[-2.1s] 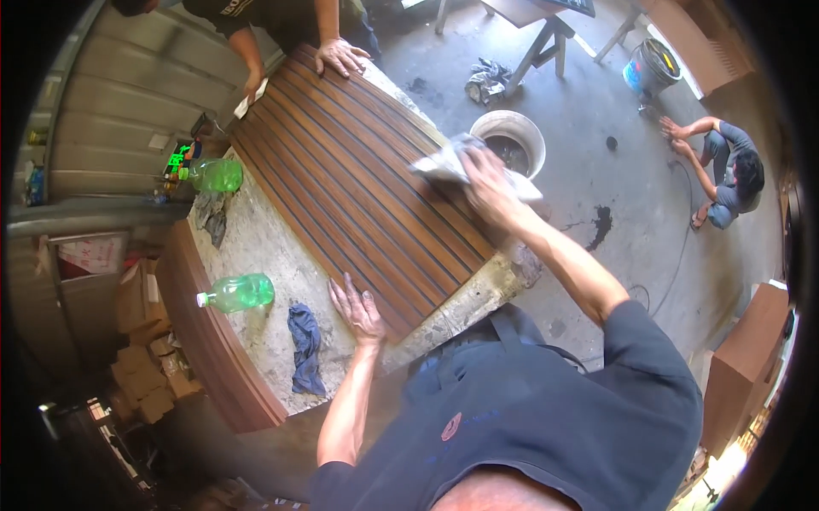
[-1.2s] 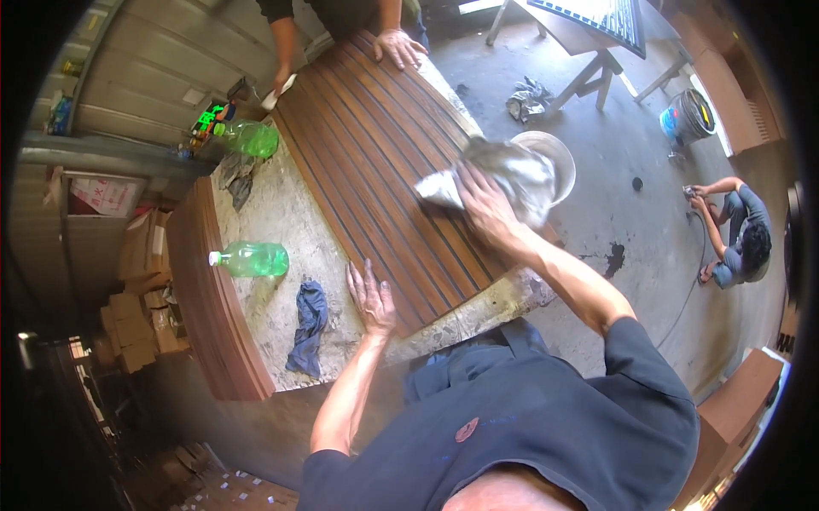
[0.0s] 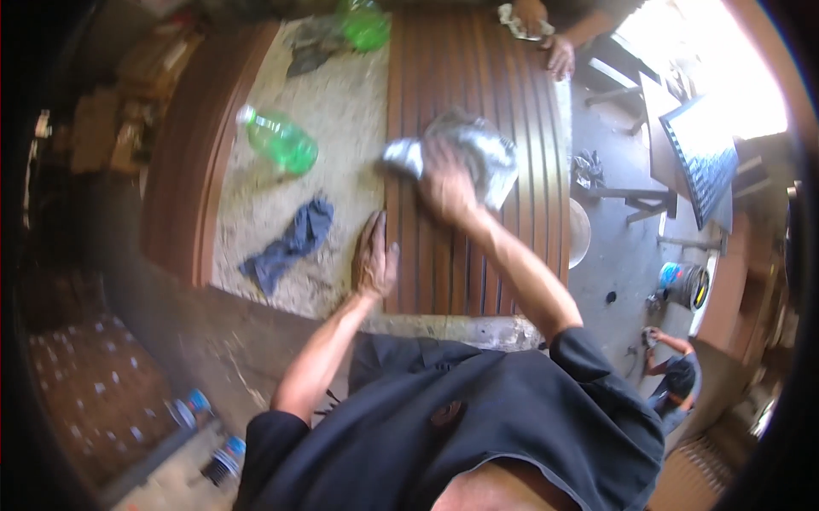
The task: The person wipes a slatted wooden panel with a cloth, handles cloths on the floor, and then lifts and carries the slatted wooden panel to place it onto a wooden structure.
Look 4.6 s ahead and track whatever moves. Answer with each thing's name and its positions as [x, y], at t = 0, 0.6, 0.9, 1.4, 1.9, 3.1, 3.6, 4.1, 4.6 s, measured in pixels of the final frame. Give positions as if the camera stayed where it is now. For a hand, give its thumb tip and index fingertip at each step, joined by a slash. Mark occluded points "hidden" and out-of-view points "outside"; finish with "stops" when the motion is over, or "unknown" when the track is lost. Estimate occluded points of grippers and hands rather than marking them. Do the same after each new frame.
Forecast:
stained white cloth: [463, 156] [482, 103] [564, 164] [507, 227] [524, 355] [341, 306] [331, 293] [336, 314] [336, 314]
dark blue cloth: [290, 245] [290, 245] [290, 245] [290, 245] [290, 245] [290, 245] [290, 245] [296, 236] [334, 328]
left hand: [395, 247]/[381, 217] [396, 241]/[387, 215] [390, 243]/[382, 218] [396, 237]/[391, 211] [395, 246]/[398, 218] [340, 277]/[355, 276] [301, 233]/[290, 203] [286, 207]/[288, 204] [308, 278]/[328, 268]
right hand: [427, 179]/[426, 145] [451, 113]/[449, 90] [543, 154]/[557, 133] [462, 207]/[481, 183] [527, 301]/[553, 305] [391, 312]/[382, 287] [404, 290]/[412, 275] [410, 301]/[435, 294] [361, 348]/[369, 315]

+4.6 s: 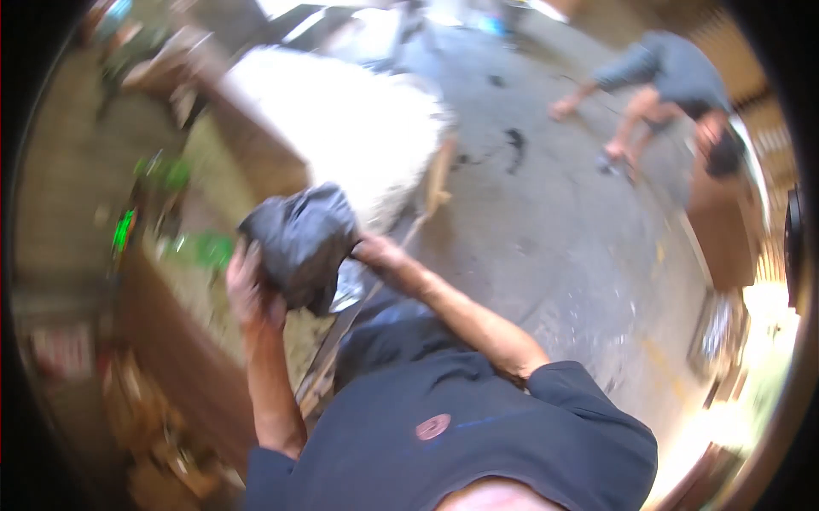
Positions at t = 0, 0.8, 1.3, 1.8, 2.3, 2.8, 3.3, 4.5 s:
dark blue cloth: [302, 243] [517, 353] [479, 368] [458, 377] [473, 380] [458, 388] [463, 386] [466, 388]
left hand: [253, 244]/[258, 228] [395, 159]/[392, 133] [395, 157]/[389, 135] [396, 155]/[390, 133] [391, 141]/[385, 121] stops
right hand: [357, 248]/[338, 237] [524, 348]/[524, 345] [487, 367]/[491, 365] [476, 379]/[475, 376] [477, 376]/[468, 374] [465, 389]/[458, 388] stops

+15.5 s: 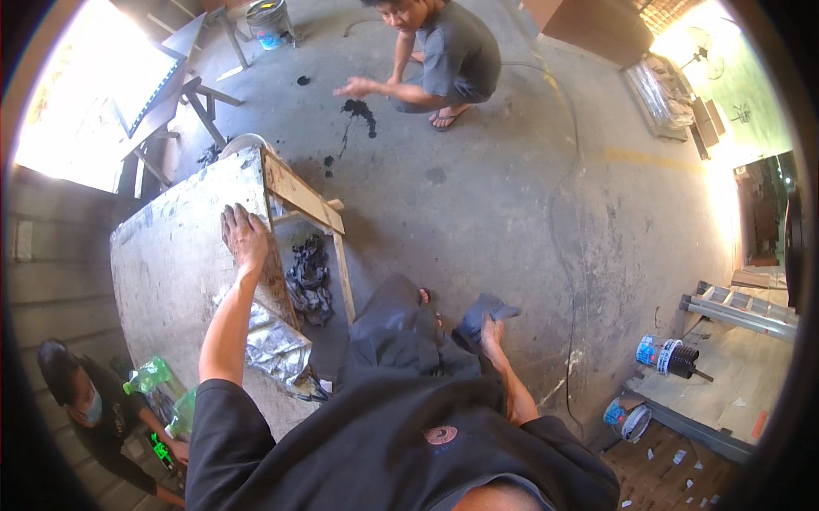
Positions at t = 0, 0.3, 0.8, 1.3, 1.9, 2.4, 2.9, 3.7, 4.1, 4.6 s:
dark blue cloth: [485, 316] [486, 317] [485, 320] [486, 317] [496, 291] [508, 218] [480, 209] [443, 246] [405, 220] [392, 224]
bunch of dirty grey rags: [310, 299] [310, 299] [310, 299] [310, 299] [310, 299] [310, 299] [310, 299] [310, 299] [304, 298] [303, 314]
right hand: [485, 313]/[487, 316] [485, 316]/[486, 316] [487, 315]/[489, 318] [487, 313]/[490, 319] [501, 284]/[501, 293] [513, 205]/[512, 208] [482, 206]/[480, 206] [447, 240]/[446, 236] [411, 216]/[411, 213] [397, 222]/[395, 218]

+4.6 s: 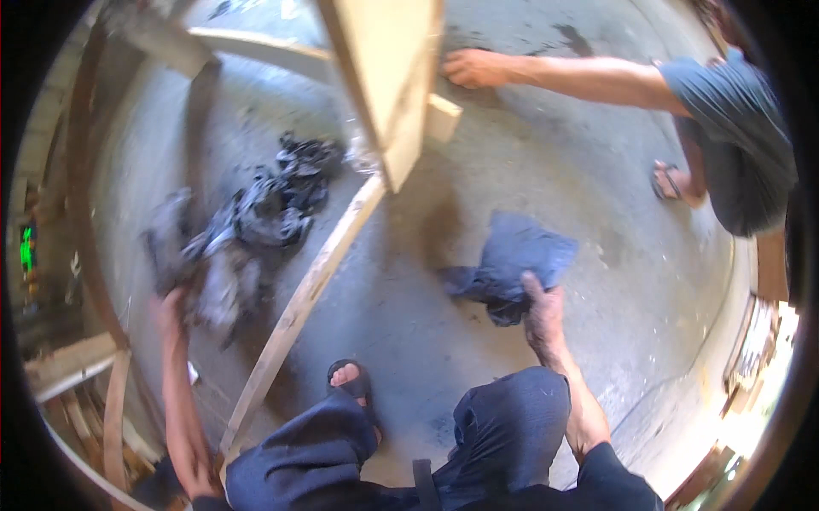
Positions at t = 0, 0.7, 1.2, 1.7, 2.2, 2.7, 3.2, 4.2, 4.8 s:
dark blue cloth: [514, 266] [599, 319] [586, 304] [435, 379] [398, 335] [391, 326] [397, 320] [456, 278] [402, 309]
bunch of dirty grey rags: [205, 266] [565, 171] [550, 190] stops
left hand: [182, 289]/[180, 272] [554, 185]/[548, 149] [506, 195]/[518, 179] [438, 179]/[442, 165] [475, 183]/[478, 172] [465, 182]/[473, 172] unknown
right hand: [528, 275]/[527, 260] [619, 332]/[620, 317] [592, 376]/[592, 353] [452, 391]/[452, 382] [424, 356]/[423, 348] [414, 342]/[418, 336] [420, 336]/[420, 331] [412, 328]/[405, 324] [430, 332]/[424, 326]

